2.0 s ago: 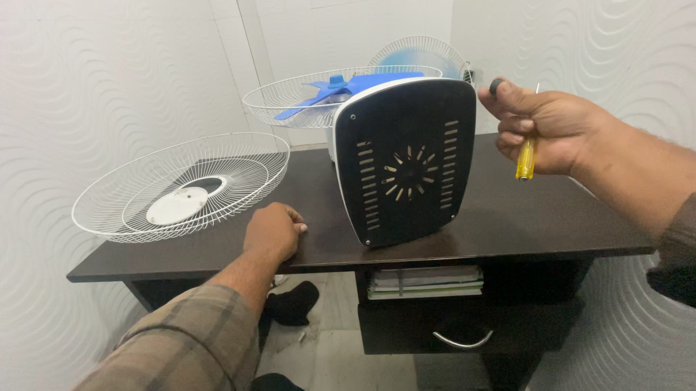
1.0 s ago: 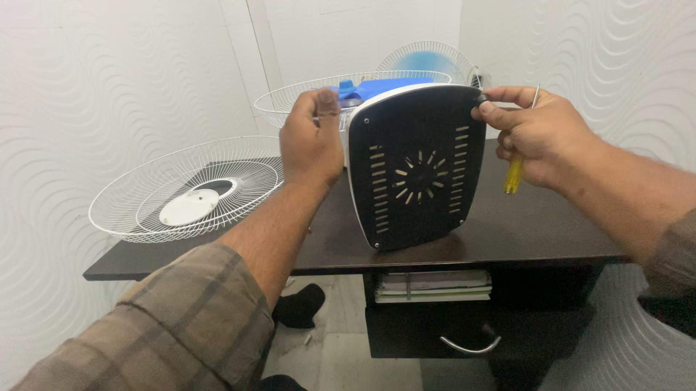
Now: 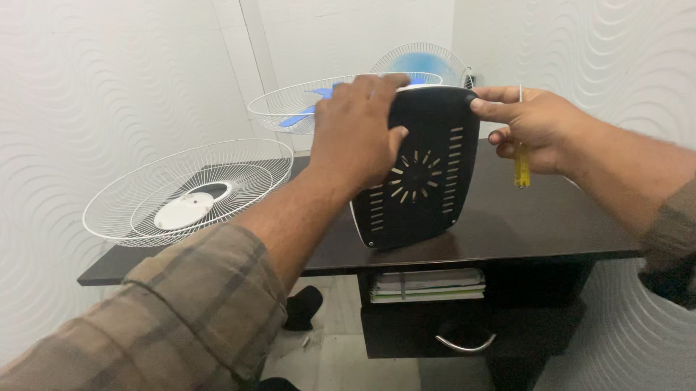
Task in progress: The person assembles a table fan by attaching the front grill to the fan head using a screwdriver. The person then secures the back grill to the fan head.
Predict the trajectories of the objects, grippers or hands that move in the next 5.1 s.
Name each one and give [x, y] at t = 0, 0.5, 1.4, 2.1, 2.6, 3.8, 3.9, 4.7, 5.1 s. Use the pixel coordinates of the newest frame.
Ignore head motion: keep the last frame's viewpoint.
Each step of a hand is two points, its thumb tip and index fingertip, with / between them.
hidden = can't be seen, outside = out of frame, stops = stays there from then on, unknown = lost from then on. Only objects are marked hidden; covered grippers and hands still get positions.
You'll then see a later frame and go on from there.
yellow-handled screwdriver: [521, 152] [511, 154] [532, 182] [500, 123] [509, 120] [495, 110] stops
left hand: [402, 134]/[402, 82] [423, 144]/[463, 96] [422, 155]/[464, 97] [424, 143]/[460, 97] [422, 140]/[460, 98] [422, 144]/[458, 99] [418, 148]/[457, 101] [427, 152]/[458, 98] [428, 148]/[457, 100]
right hand: [473, 103]/[470, 100] [468, 106]/[463, 101] [520, 120]/[496, 141] [488, 135]/[483, 122] [508, 135]/[513, 121] [504, 117]/[515, 115] [504, 112]/[512, 115] [505, 120]/[518, 112] [497, 118]/[519, 104]

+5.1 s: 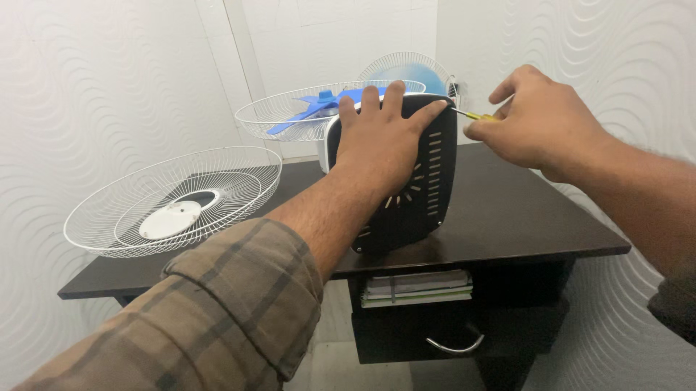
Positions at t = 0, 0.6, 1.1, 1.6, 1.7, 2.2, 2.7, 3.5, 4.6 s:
white table fan with blue blades: [384, 152] [383, 155] [382, 150] [383, 153] [386, 153] [388, 149] [389, 153] [395, 150] [410, 150]
yellow-handled screwdriver: [483, 117] [480, 118] [474, 113] [470, 114] [472, 115] [475, 108] [475, 115] [509, 129] [564, 77]
left hand: [414, 153]/[442, 107] [408, 161]/[441, 110] [404, 158]/[441, 103] [381, 113]/[343, 102] [372, 136]/[365, 133] [372, 147]/[370, 137] [375, 150]/[373, 139] [384, 147]/[372, 127] [288, 138]/[294, 163]
right hand: [480, 124]/[501, 110] [483, 120]/[496, 112] [480, 115]/[490, 125] [479, 118]/[485, 122] [481, 122]/[492, 122] [482, 114]/[488, 127] [477, 115]/[488, 115] [484, 99]/[490, 126] [513, 118]/[554, 90]

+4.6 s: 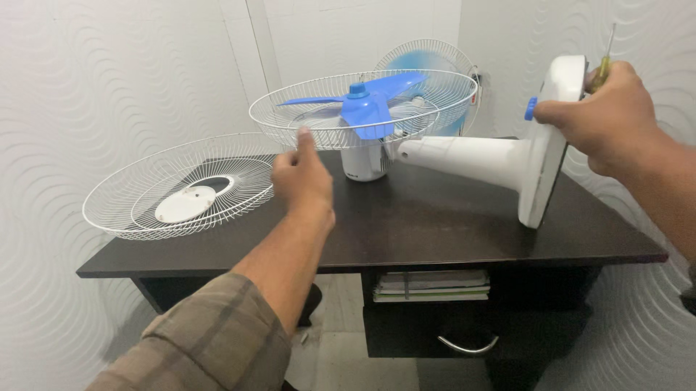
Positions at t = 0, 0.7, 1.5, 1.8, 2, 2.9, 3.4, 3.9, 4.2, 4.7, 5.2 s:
white table fan with blue blades: [430, 143] [429, 140] [441, 138] stops
white wire front grill: [191, 187] [191, 187] [191, 187] [191, 187] [191, 187] [191, 187] [191, 187] [196, 186] [201, 194] [203, 199] [197, 197]
yellow-handled screwdriver: [602, 70] [648, 96] [548, 133] [558, 136] [565, 128] [408, 204] [385, 225] [387, 224] [389, 221] [394, 216] [467, 197]
left hand: [309, 126]/[313, 152] [308, 129]/[304, 143] [351, 135]/[354, 143] [346, 131]/[337, 145] [329, 123]/[325, 147] [227, 213]/[232, 228] [195, 211]/[205, 228] [210, 217]/[214, 221] [215, 228]/[219, 232] [225, 230]/[238, 243] [291, 160]/[317, 189]
right hand: [543, 113]/[590, 84] [580, 123]/[659, 70] [521, 169]/[553, 145] [522, 162]/[559, 147] [524, 144]/[559, 137] [393, 226]/[419, 224] [374, 243]/[399, 246] [376, 246]/[400, 247] [376, 245]/[399, 245] [382, 240]/[408, 241] [450, 216]/[473, 219]

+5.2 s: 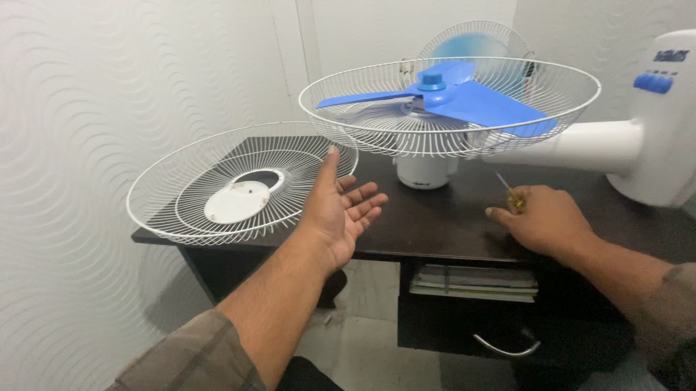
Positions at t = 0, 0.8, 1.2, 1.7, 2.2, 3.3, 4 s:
white table fan with blue blades: [487, 130] [480, 128] [499, 129] [530, 127] [530, 127] [523, 132] [523, 132]
yellow-handled screwdriver: [513, 197] outside outside outside hidden [472, 216] [466, 212]
left hand: [330, 149]/[352, 180] [365, 96]/[297, 127] [379, 98]/[313, 121] [404, 83]/[341, 107] [393, 97]/[337, 114] [353, 231]/[340, 220] [352, 232]/[355, 234]
right hand: [492, 216]/[516, 221] [671, 108]/outside outside outside outside [469, 226]/[476, 219] [459, 226]/[475, 225]

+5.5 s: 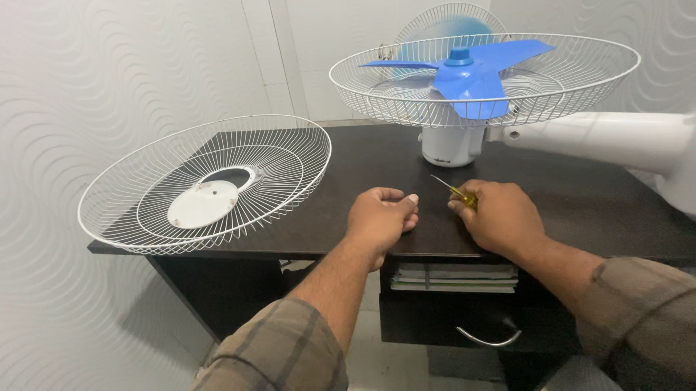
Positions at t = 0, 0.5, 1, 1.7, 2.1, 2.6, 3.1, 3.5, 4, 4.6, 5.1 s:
white wire front grill: [207, 186] [207, 186] [207, 186] [207, 186] [195, 192] [245, 203] [266, 208] [268, 202] stops
yellow-handled screwdriver: [460, 194] [551, 171] [580, 173] [530, 180] [488, 189] [490, 190] [447, 167] [445, 160] [453, 162] [475, 172] [482, 173]
small dark nut: [214, 192] [214, 192] [214, 192] [214, 192] [214, 192] [214, 192] [214, 192] [260, 218] hidden hidden [441, 181]
left hand: [414, 198]/[404, 196] [413, 197]/[402, 197] [411, 197]/[400, 196] [337, 202]/[322, 177] [281, 211]/[292, 199] [316, 239]/[334, 219] [367, 234]/[352, 225] [274, 221]/[261, 209] [270, 208]/[261, 205] [420, 178]/[414, 183] [442, 179]/[426, 189]
right hand: [450, 205]/[457, 200] [544, 183]/[559, 180] [583, 191]/[605, 188] [536, 195]/[550, 187] [489, 201]/[496, 190] [489, 203]/[498, 194] [431, 179]/[433, 190] [435, 161]/[436, 190] [431, 172]/[437, 187] [443, 186]/[440, 186] [445, 186]/[441, 180]

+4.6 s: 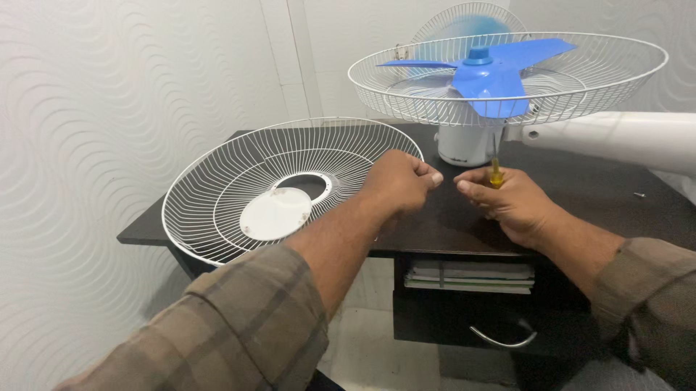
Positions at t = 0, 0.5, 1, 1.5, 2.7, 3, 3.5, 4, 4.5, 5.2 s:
white wire front grill: [291, 191] [291, 191] [291, 191] [291, 191] [270, 191] [221, 171] [170, 107] [264, 19] outside outside
yellow-handled screwdriver: [496, 173] [503, 174] [497, 173] [500, 163] [415, 168] [377, 151] [361, 95] [490, 37] [598, 9] [662, 32]
left hand: [440, 177]/[433, 182] [462, 178]/[445, 187] [467, 175]/[443, 191] [383, 162]/[375, 171] [141, 210]/[171, 212] [80, 202]/[116, 209] outside/[40, 171] [109, 39]/[147, 86] outside/[296, 37] [386, 56]/[371, 113]
right hand: [462, 186]/[459, 185] [465, 186]/[461, 179] [465, 181]/[462, 181] [473, 180]/[472, 178] [399, 183]/[398, 200] [365, 170]/[363, 180] [345, 116]/[340, 129] [465, 6]/[442, 16] outside/[550, 18] outside/[620, 22]

